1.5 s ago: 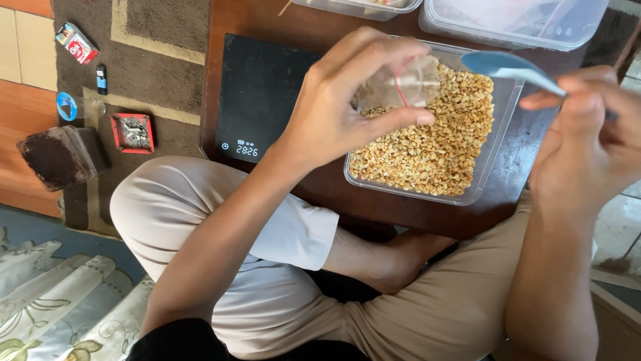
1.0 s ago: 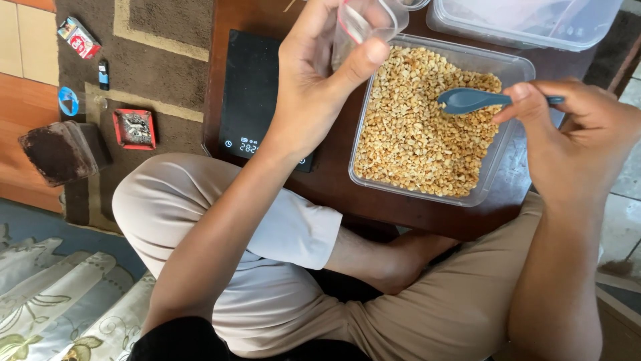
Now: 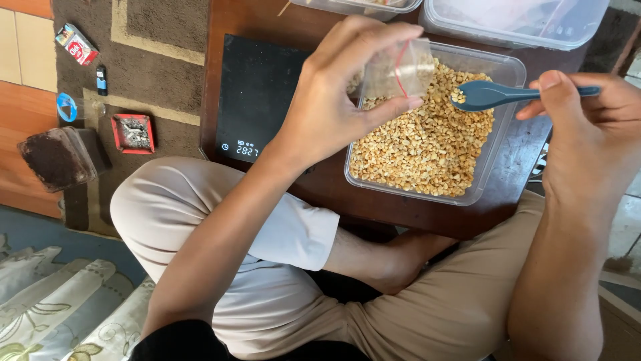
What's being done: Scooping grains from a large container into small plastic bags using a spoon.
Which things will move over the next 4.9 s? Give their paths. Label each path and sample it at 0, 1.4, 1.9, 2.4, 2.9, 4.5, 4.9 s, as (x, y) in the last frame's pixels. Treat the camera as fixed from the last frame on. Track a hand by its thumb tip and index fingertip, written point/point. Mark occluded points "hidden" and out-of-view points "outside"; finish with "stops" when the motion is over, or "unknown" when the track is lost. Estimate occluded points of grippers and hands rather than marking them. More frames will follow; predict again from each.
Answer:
small clear zip bag with red stripe: (395, 70) (390, 66) (389, 70) (404, 86) (399, 78) (306, 51) (318, 65)
blue plastic spoon: (513, 94) (480, 100) (503, 97) (527, 89) (518, 71) (536, 70) (532, 69)
left hand: (415, 105)/(416, 30) (424, 101)/(413, 25) (423, 106)/(414, 32) (417, 113)/(425, 52) (425, 108)/(419, 44) (325, 74)/(312, 22) (325, 90)/(315, 35)
right hand: (554, 77)/(556, 80) (494, 86)/(498, 87) (543, 78)/(537, 84) (584, 75)/(578, 80) (556, 83)/(552, 76) (604, 88)/(574, 81) (592, 83)/(573, 77)

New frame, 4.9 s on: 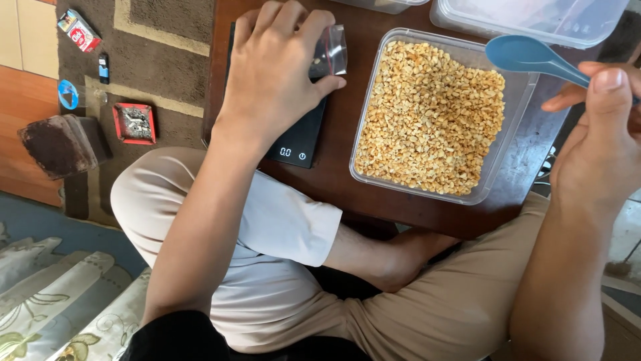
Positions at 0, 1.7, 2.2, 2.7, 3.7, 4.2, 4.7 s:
small clear zip bag with red stripe: (327, 52) (316, 51) (316, 51) (316, 51) (339, 25) (318, 16) (313, 20)
blue plastic spoon: (551, 62) (439, 96) (426, 101) (496, 85) (453, 117) (432, 103) (509, 62)
left hand: (333, 79)/(325, 20) outside outside (334, 95)/(329, 12) (352, 53)/outside (348, 26)/outside (348, 30)/outside
right hand: (615, 77)/(594, 72) (445, 110)/(449, 108) (435, 110)/(433, 98) (517, 85)/(507, 85) (465, 119)/(461, 116) (433, 114)/(432, 101) (511, 66)/(527, 63)

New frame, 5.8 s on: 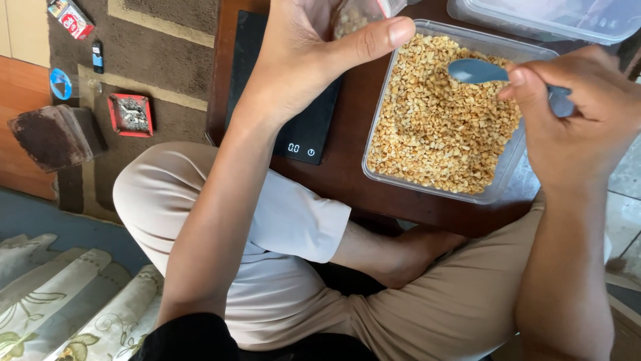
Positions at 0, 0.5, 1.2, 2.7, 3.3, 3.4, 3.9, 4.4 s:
small clear zip bag with red stripe: (363, 13) (379, 14) (410, 54) hidden (382, 18) (394, 22) (408, 36) (411, 46)
blue plastic spoon: (499, 75) (503, 94) (542, 79) (486, 104) (535, 92) (538, 90) (488, 111) (527, 100)
left hand: (402, 38)/(386, 31) (415, 47)/(390, 35) (426, 98)/(441, 15) (386, 25)/outside (410, 37)/(413, 13) (420, 51)/(416, 21) (438, 80)/(418, 26) (441, 92)/(435, 7)
right hand: (502, 66)/(512, 74) (528, 77)/(525, 75) (587, 64)/(587, 68) (496, 80)/(502, 93) (584, 64)/(577, 72) (589, 63)/(575, 75) (501, 89)/(502, 96) (574, 73)/(571, 77)

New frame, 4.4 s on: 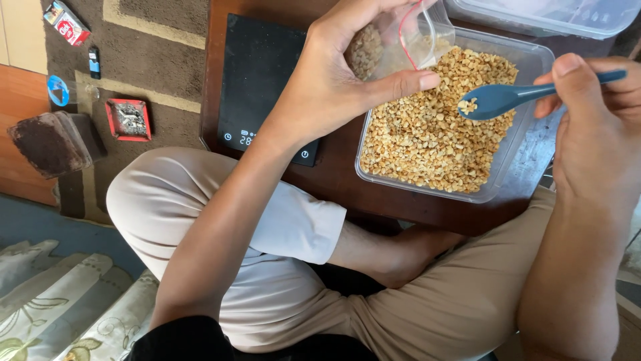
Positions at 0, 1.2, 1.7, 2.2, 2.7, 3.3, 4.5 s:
small clear zip bag with red stripe: (401, 42) (402, 53) (418, 77) (411, 54) (381, 25) (401, 45) (365, 14)
blue plastic spoon: (526, 93) (525, 104) (549, 85) (544, 59) (496, 99) (528, 91) (483, 95)
left hand: (434, 89)/(423, 1) (439, 99)/(437, 17) (443, 113)/(453, 39) (441, 87)/(437, 20) (407, 47)/(400, 16) (440, 91)/(414, 17) (350, 18)/outside
right hand: (573, 64)/(571, 68) (569, 72)/(569, 79) (615, 67)/(604, 71) (601, 76)/(598, 62) (522, 84)/(522, 84) (583, 68)/(586, 69) (497, 82)/(504, 81)

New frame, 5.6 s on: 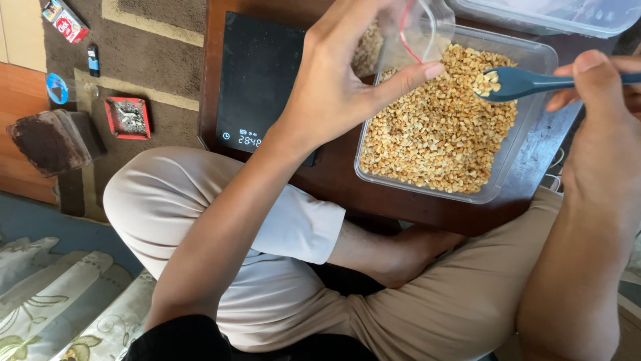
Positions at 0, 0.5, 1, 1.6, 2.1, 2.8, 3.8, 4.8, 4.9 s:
small clear zip bag with red stripe: (403, 35) (417, 58) (423, 73) (384, 17) (343, 23) (367, 27) (417, 56) (414, 40) (414, 40)
blue plastic spoon: (541, 82) (548, 77) (528, 80) (521, 65) (488, 91) (531, 90) (519, 68) (475, 112) (461, 118)
left hand: (435, 72)/(410, 13) (430, 89)/(441, 14) (435, 91)/(450, 31) (397, 40)/(401, 8) (379, 15)/outside (413, 40)/(380, 0) (442, 87)/(441, 16) (436, 70)/(423, 0) (435, 70)/outside
right hand: (596, 58)/(598, 62) (611, 58)/(610, 52) (586, 80)/(584, 74) (531, 63)/(542, 72) (497, 78)/(506, 91) (577, 72)/(576, 77) (564, 97)/(556, 76) (495, 99)/(499, 100) (478, 99)/(484, 104)

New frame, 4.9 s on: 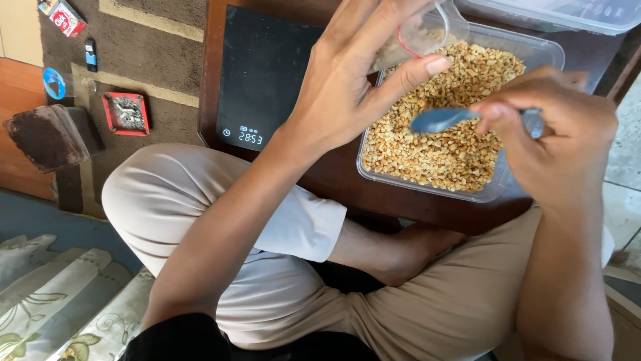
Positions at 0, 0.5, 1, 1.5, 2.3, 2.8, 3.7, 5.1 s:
small clear zip bag with red stripe: (421, 35) (426, 38) (430, 51) (436, 74) (417, 29) (419, 34) (425, 54) (421, 28)
blue plastic spoon: (465, 115) (484, 96) (532, 92) (530, 75) (493, 93) (488, 98) (535, 66) (494, 92)
left hand: (441, 66)/outside (447, 73)/outside (453, 88)/(452, 11) (456, 99)/(466, 38) (441, 58)/outside (445, 68)/outside (444, 87)/(437, 1) (444, 67)/outside
right hand: (482, 96)/(488, 101) (505, 77)/(513, 86) (593, 59)/(595, 63) (592, 89)/(576, 93) (513, 73)/(514, 83) (506, 78)/(506, 87) (585, 72)/(572, 70) (512, 80)/(512, 83)

